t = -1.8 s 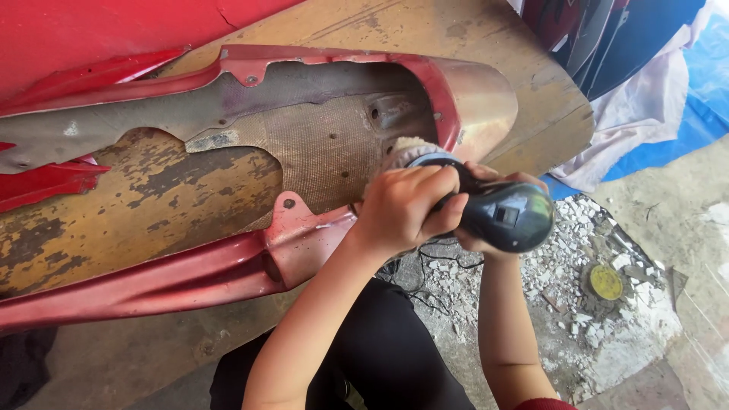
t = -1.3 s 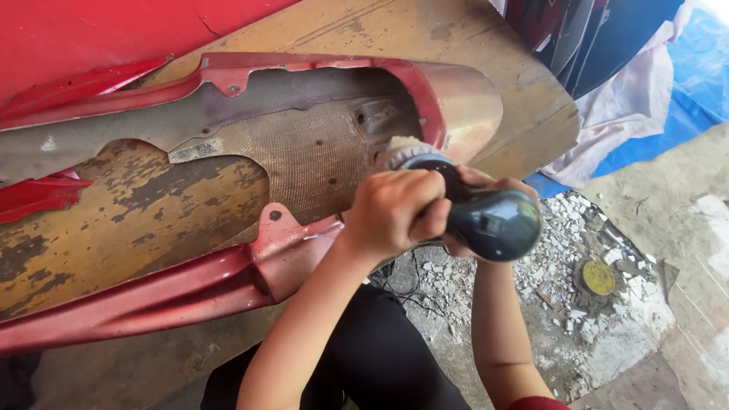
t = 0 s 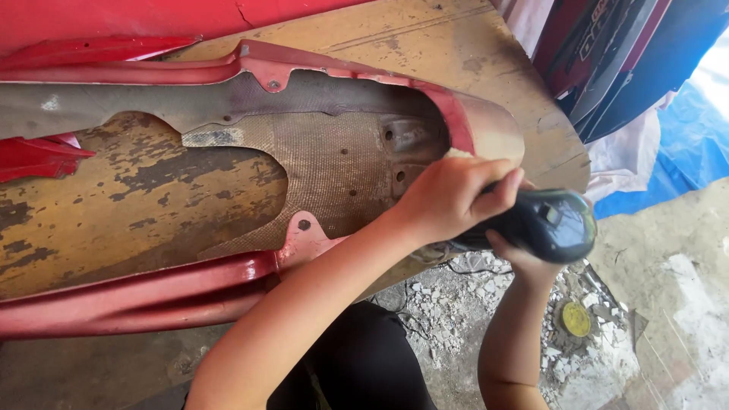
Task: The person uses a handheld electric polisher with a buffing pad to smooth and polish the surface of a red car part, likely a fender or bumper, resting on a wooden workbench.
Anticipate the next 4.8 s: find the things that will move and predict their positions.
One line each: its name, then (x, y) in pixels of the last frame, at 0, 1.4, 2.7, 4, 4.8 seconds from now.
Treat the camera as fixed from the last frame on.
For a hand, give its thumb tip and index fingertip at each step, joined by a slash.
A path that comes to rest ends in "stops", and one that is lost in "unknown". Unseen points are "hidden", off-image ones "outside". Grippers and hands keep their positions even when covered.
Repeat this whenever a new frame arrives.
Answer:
black electric polisher with buffing pad: (507, 216) (529, 196) (530, 155) (441, 149) (428, 159)
left hand: (521, 176)/(520, 184) (542, 152)/(537, 165) (534, 100)/(531, 123) (415, 111)/(412, 131) (397, 125)/(395, 151)
right hand: (492, 238)/(537, 190) (510, 213)/(563, 168) (520, 168)/(577, 126) (427, 174)/(470, 118) (421, 185)/(443, 134)

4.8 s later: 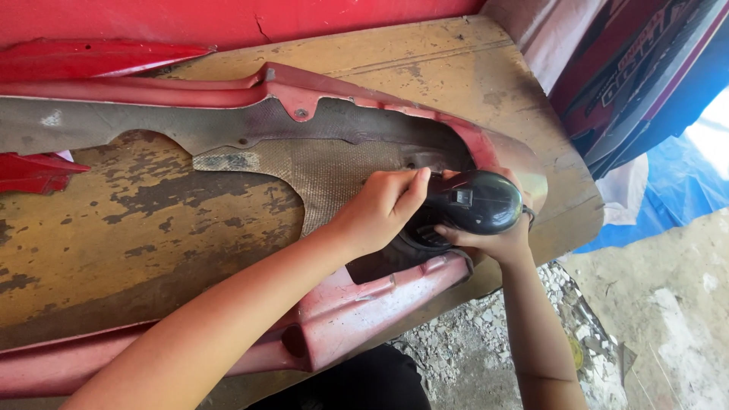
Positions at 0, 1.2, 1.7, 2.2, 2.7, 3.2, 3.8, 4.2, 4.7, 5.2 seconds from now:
black electric polisher with buffing pad: (453, 207) (406, 209) (375, 213) (357, 216) (343, 214) (333, 182) (334, 157) (360, 160) (379, 144) (394, 137)
left hand: (428, 175)/(418, 197) (371, 167)/(364, 198) (333, 179)/(333, 207) (312, 186)/(314, 221) (293, 189)/(297, 224) (289, 143)/(293, 170) (297, 107)/(293, 143) (324, 113)/(319, 150) (340, 91)/(340, 134) (348, 86)/(347, 128)
right hand: (441, 230)/(467, 180) (396, 227)/(425, 169) (366, 237)/(391, 175) (352, 246)/(362, 188) (341, 246)/(347, 185) (332, 209)/(341, 149) (332, 182)/(346, 126) (356, 189)/(371, 129) (376, 170)/(387, 111) (387, 161)/(407, 106)

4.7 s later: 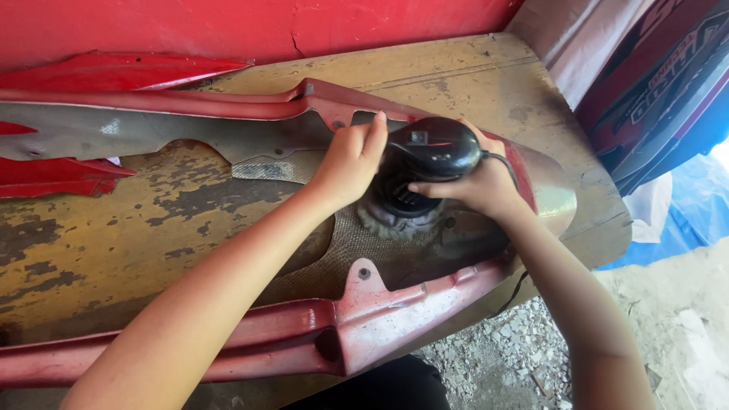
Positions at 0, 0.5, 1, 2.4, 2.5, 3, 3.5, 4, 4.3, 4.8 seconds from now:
black electric polisher with buffing pad: (418, 165) (430, 159) (447, 151) (559, 141) (551, 138) (537, 119) (558, 110) (589, 134) (580, 129) (594, 128)
left hand: (382, 116)/(378, 155) (388, 111)/(383, 149) (408, 96)/(404, 131) (545, 72)/(520, 102) (529, 67)/(512, 95) (510, 42)/(495, 69) (544, 22)/(511, 67) (628, 51)/(582, 83) (622, 40)/(574, 83) (645, 61)/(605, 77)
right hand: (416, 189)/(427, 135) (425, 181)/(444, 130) (443, 170)/(464, 117) (549, 161)/(594, 101) (543, 155)/(581, 99) (539, 131)/(573, 75) (560, 116)/(588, 74) (589, 142)/(610, 110) (585, 130)/(600, 102) (598, 131)/(609, 110)

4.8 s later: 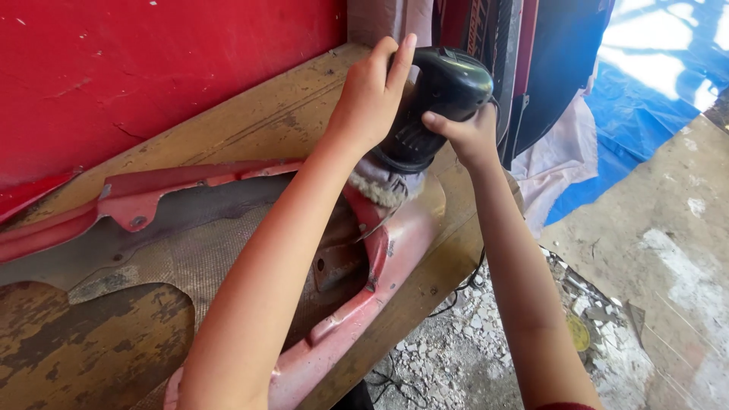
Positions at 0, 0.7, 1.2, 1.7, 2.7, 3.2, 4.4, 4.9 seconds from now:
black electric polisher with buffing pad: (419, 117) (446, 124) (500, 179) (492, 175) (467, 254) (450, 274) (345, 208) (324, 136)
left hand: (411, 43)/(397, 66) (452, 59)/(433, 73) (528, 128)/(493, 143) (522, 123)/(481, 138) (480, 224)/(460, 230) (433, 250)/(440, 242) (278, 154)/(312, 171) (251, 80)/(280, 89)
right hand: (428, 117)/(439, 88) (458, 122)/(470, 83) (506, 184)/(526, 137) (498, 177)/(526, 134) (464, 261)/(493, 217) (446, 295)/(484, 225) (341, 229)/(357, 160) (307, 151)/(320, 87)

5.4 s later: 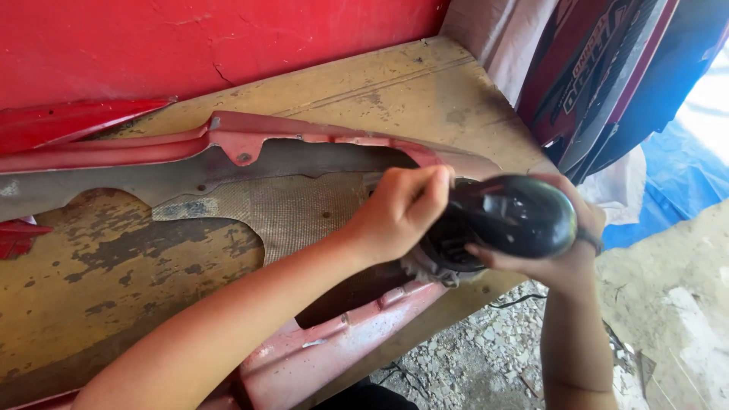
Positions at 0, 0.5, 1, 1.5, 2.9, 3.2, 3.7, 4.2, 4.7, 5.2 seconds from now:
black electric polisher with buffing pad: (478, 225) (508, 266) (513, 304) (495, 318) (475, 365) (470, 394) (465, 405) (405, 378) (406, 383) (394, 400)
left hand: (442, 164)/(442, 189) (528, 219)/(503, 229) (563, 278)/(535, 272) (526, 308)/(502, 295) (484, 398)/(486, 371) outside outside (345, 380)/(347, 373) (348, 378)/(354, 373) outside/(343, 408)
right hand: (477, 251)/(515, 182) (500, 276)/(542, 229) (501, 299)/(544, 267) (481, 308)/(518, 276) (451, 348)/(500, 306) (458, 384)/(517, 332) (458, 400)/(509, 332) (393, 380)/(419, 300) (393, 377)/(417, 297) (384, 390)/(425, 313)

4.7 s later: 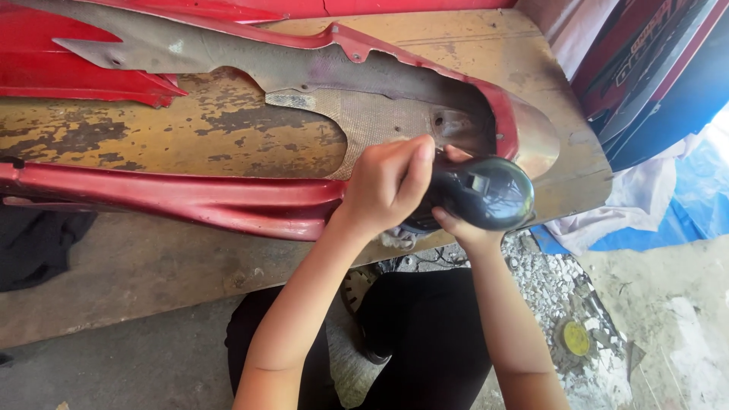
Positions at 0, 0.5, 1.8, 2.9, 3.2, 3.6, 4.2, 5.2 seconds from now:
black electric polisher with buffing pad: (452, 196) (444, 199) (387, 151) (429, 150) (425, 172) (439, 160) (467, 180) (495, 191)
left hand: (430, 147)/(426, 161) (422, 162)/(419, 172) (336, 109)/(333, 127) (407, 136)/(408, 130) (421, 158)/(407, 157) (437, 144)/(416, 140) (470, 171)/(447, 170) (501, 193)/(484, 181)
right hand: (433, 212)/(464, 156) (424, 220)/(472, 160) (377, 180)/(412, 109) (423, 177)/(455, 122) (422, 197)/(440, 134) (437, 189)/(474, 139) (457, 209)/(502, 160) (488, 213)/(518, 164)

